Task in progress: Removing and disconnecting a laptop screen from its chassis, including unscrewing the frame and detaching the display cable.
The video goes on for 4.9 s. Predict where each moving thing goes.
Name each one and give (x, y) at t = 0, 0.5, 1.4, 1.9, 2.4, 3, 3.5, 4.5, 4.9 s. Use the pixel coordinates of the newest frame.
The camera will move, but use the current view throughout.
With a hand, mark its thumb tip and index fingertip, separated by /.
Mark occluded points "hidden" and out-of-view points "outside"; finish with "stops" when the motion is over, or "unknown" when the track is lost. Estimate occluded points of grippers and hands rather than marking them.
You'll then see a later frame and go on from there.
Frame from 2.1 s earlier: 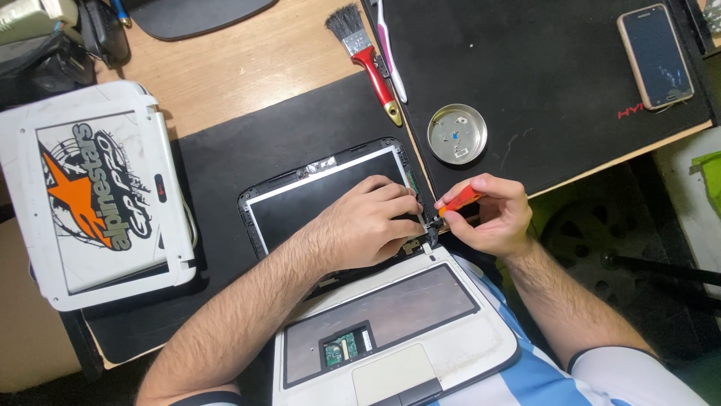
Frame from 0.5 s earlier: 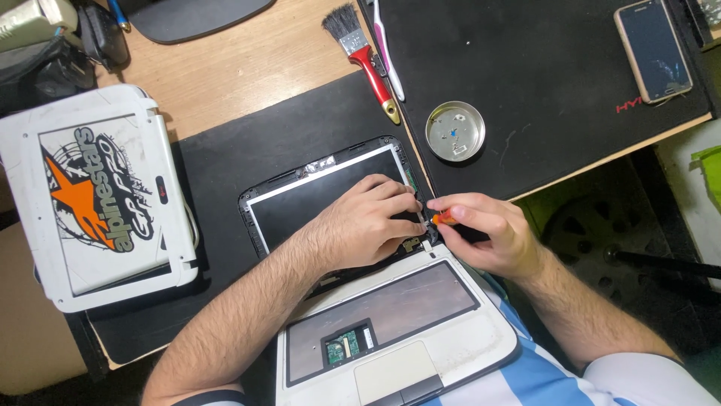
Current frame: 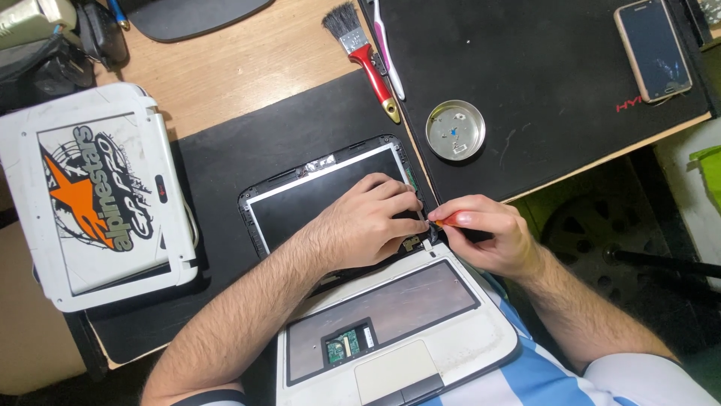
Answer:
red-orange screwdriver: (448, 220) (453, 217) (442, 218) (440, 222) (445, 215) (439, 224) (442, 217) (439, 220) (513, 111)
right hand: (438, 223)/(453, 215) (442, 223)/(463, 209) (428, 223)/(443, 210) (427, 224)/(444, 216) (433, 219)/(453, 204) (429, 226)/(441, 219) (432, 221)/(449, 209) (429, 224)/(446, 215) (486, 128)/(546, 83)

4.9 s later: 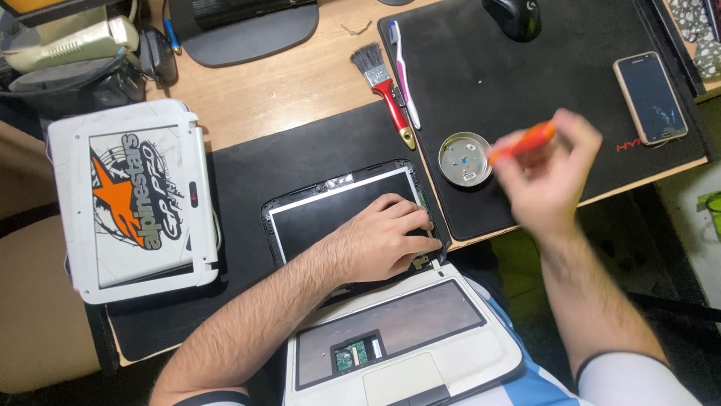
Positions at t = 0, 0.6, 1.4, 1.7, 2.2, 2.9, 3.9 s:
red-orange screwdriver: (522, 143) (526, 55) (402, 104) (285, 149) (290, 165) (289, 168) (286, 176)
left hand: (413, 250)/(438, 247) (414, 252)/(434, 247) (313, 234)/(315, 236) (276, 226)/(261, 225) (284, 221)/(269, 208) (282, 222)/(279, 220) (280, 224)/(276, 221)
right hand: (496, 157)/(552, 120) (512, 61)/(549, 30) (386, 125)/(420, 67) (274, 170)/(278, 110) (281, 184)/(282, 134) (282, 189)/(281, 138) (283, 198)/(281, 142)

